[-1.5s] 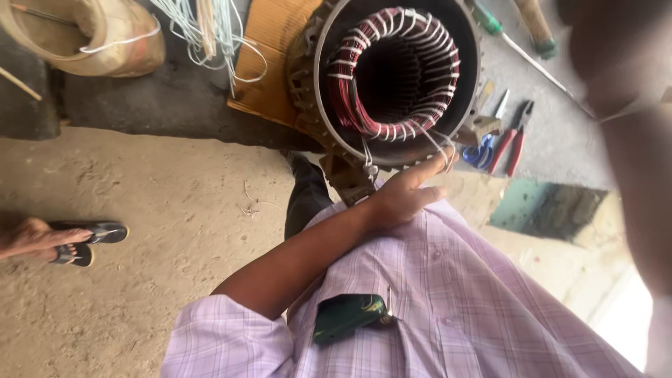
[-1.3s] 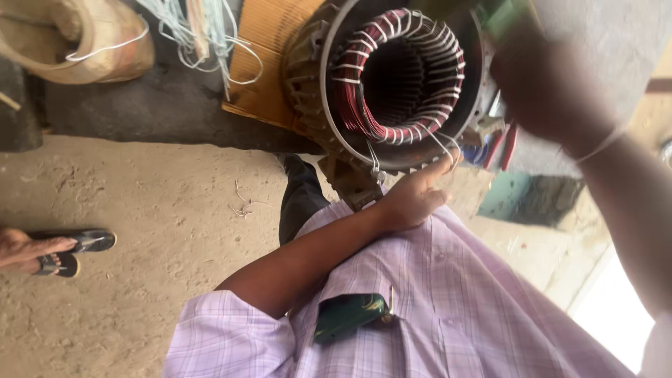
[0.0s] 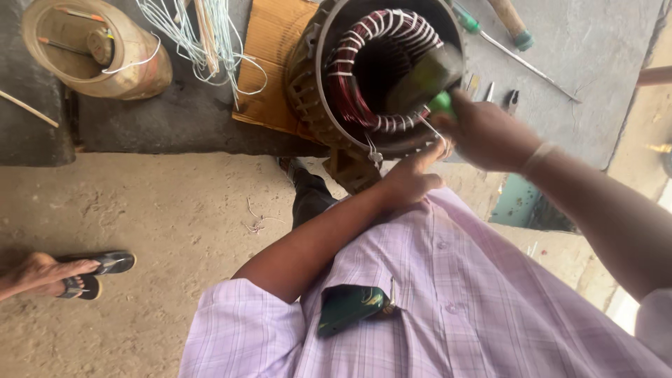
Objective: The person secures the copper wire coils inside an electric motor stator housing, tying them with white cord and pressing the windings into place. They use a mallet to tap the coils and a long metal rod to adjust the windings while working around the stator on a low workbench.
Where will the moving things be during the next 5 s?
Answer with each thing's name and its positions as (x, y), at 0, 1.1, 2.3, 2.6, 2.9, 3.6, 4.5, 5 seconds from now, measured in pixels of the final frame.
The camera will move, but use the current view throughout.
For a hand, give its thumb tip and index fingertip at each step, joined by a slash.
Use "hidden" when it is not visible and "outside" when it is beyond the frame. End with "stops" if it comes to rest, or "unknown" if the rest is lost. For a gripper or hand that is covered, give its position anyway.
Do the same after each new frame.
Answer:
green-handled mallet: (428, 82) (499, 34) (498, 69) stops
motor stator with copper coils: (384, 73) (384, 73) (406, 57) (409, 56) (405, 54) (411, 62) (417, 63) (418, 65)
white tying cord: (435, 130) (465, 113) (484, 125) (494, 136) (458, 109) (466, 114) (458, 112) (440, 95)
left hand: (441, 181)/(443, 136) (480, 135)/(471, 120) (450, 106)/(430, 116) (447, 105)/(429, 111) (452, 108)/(434, 113) (455, 113)/(432, 112) (457, 113)/(434, 103) (453, 115)/(432, 111)
right hand: (448, 89)/(458, 85) (489, 37)/(479, 50) (476, 139)/(480, 124) (493, 140)/(486, 136) (428, 79)/(437, 73) (429, 88)/(439, 86) (419, 81)/(418, 79) (413, 72)/(400, 59)

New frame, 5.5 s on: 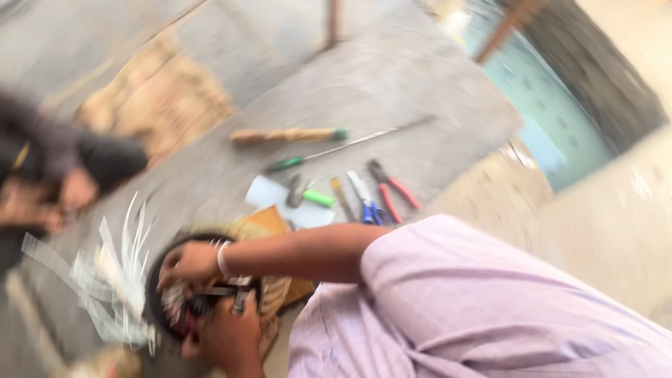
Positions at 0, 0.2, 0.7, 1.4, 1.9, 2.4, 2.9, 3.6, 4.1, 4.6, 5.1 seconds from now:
green-handled mallet: (304, 193) (304, 193) (304, 193) (302, 194) (313, 217) (244, 326) (255, 307) (188, 279) (208, 283) (224, 287) (213, 294)
white tying cord: hidden hidden hidden (246, 282) (256, 265) (260, 259) (259, 258) (281, 274) (301, 268) (311, 259) (313, 257)
left hand: (252, 295)/(235, 300) (245, 289)/(223, 294) (208, 290)/(204, 287) (225, 291)/(227, 291) (225, 279)/(231, 285) (228, 266)/(237, 272) (224, 264)/(235, 273) (300, 283)/(307, 267) (331, 297)/(317, 257) (349, 292)/(328, 250) (347, 293)/(325, 250)
right hand: (166, 296)/(165, 292) (152, 300)/(166, 302) (187, 300)/(180, 285) (318, 203)/(319, 178) (336, 216)/(330, 222) (286, 313)/(291, 297) (294, 293)/(290, 280) (232, 248)/(235, 240) (184, 252)/(203, 243) (262, 277)/(274, 249) (248, 281)/(270, 271)

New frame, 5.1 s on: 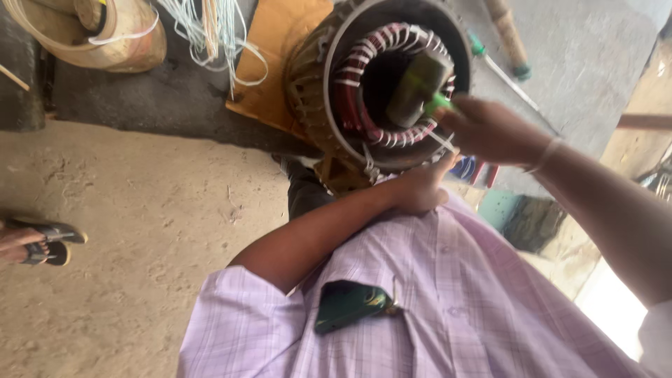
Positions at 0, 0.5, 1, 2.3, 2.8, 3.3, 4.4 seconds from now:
green-handled mallet: (420, 91) (451, 106) (467, 29) hidden (498, 87) stops
motor stator with copper coils: (391, 86) (391, 86) (391, 86) (416, 95) (431, 108) (419, 96) (418, 92)
white tying cord: (441, 141) (435, 128) (417, 102) (400, 155) (404, 146) (413, 177) (403, 162)
left hand: (444, 194)/(455, 146) (453, 180)/(447, 141) (423, 126)/(428, 112) (392, 179)/(404, 168) (412, 194)/(413, 179) (397, 142)/(391, 127) (401, 144)/(411, 106)
right hand: (440, 113)/(447, 123) (469, 125)/(482, 105) (459, 47)/(473, 24) (472, 45)/(461, 44) (401, 167)/(406, 148) (397, 184)/(411, 171) (399, 120)/(409, 117)

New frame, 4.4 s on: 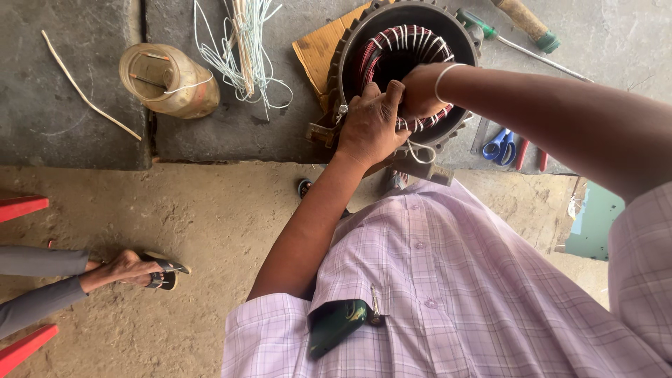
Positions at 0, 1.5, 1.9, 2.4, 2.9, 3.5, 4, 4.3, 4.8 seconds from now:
white tying cord: (421, 152) (413, 120) (422, 117) (426, 146) (421, 142) (424, 145) (433, 147) (441, 152) (424, 122)
left hand: (408, 132)/(402, 91) (402, 129)/(396, 93) (398, 132)/(395, 110) (410, 134)/(397, 118) (414, 128)/(398, 114) (416, 128)/(404, 90) (423, 127)/(408, 91) (426, 127)/(412, 90) (418, 131)/(404, 94)
right hand: (406, 112)/(418, 108) (439, 70)/(421, 87) (445, 101)/(431, 106) (434, 174)/(423, 169) (417, 103)/(429, 104) (414, 106)/(418, 103) (410, 122)/(417, 116) (423, 114)/(438, 107) (416, 83)/(416, 101)

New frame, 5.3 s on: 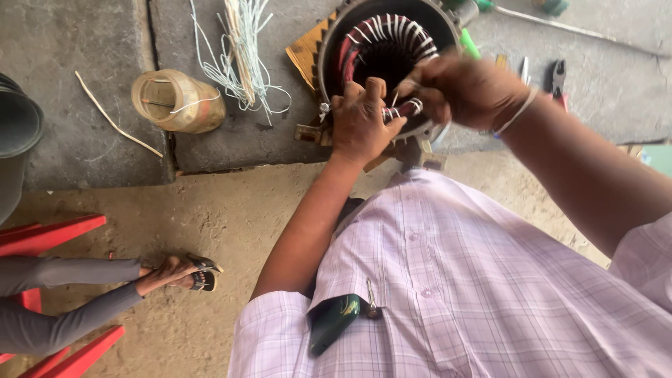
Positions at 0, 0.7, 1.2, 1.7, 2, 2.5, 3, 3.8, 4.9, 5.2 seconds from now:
green-handled mallet: (465, 26) (465, 26) (467, 23) (470, 150) (471, 150) (489, 71) outside (406, 89) (507, 41) (482, 53)
white tying cord: (404, 103) (380, 119) (404, 106) (430, 94) (434, 94) (421, 91) (438, 138) (445, 149) (424, 120) (419, 116)
left hand: (404, 121)/(384, 91) (369, 93)/(367, 96) (377, 85)/(379, 94) (397, 66)/(395, 75) (400, 64)/(398, 75) (399, 72)/(397, 80) (445, 167)/(450, 171) (446, 178)/(459, 178) (445, 151)/(434, 148) (436, 149)/(422, 139)
right hand: (433, 61)/(415, 90) (474, 45)/(483, 35) (466, 40)/(479, 32) (473, 151)/(484, 130) (464, 153)/(459, 137) (499, 97)/(502, 93) (503, 38)/(504, 27) (427, 116)/(460, 113) (504, 65)/(519, 62) (477, 51)/(471, 32)

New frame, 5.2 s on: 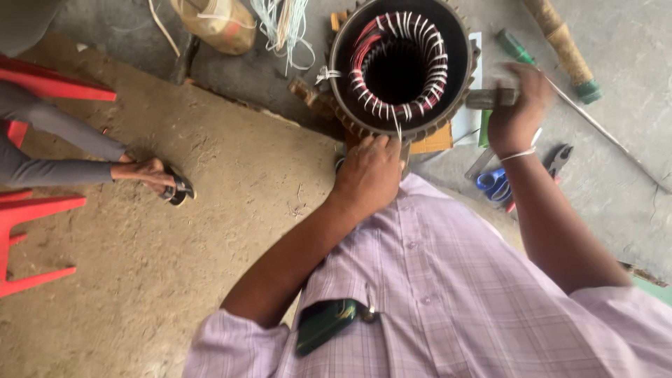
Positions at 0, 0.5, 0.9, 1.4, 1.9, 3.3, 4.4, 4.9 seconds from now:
green-handled mallet: (490, 105) (472, 119) stops
white tying cord: (399, 128) (418, 123) (419, 141) (429, 142) (440, 146) (417, 129) (445, 136) (448, 138)
left hand: (399, 166)/(393, 152) (419, 161)/(419, 151) (409, 123)/(400, 115) (415, 122)/(403, 87) (419, 121)/(400, 84) (415, 117)/(406, 107) (429, 120)/(405, 75) (428, 121)/(407, 78)
right hand: (487, 101)/(490, 81) (419, 127)/(414, 122) (418, 138)/(411, 134) (416, 98)/(432, 102) (419, 111)/(426, 106) (434, 170)/(420, 169) (434, 106)/(437, 102) (426, 106)/(441, 104)

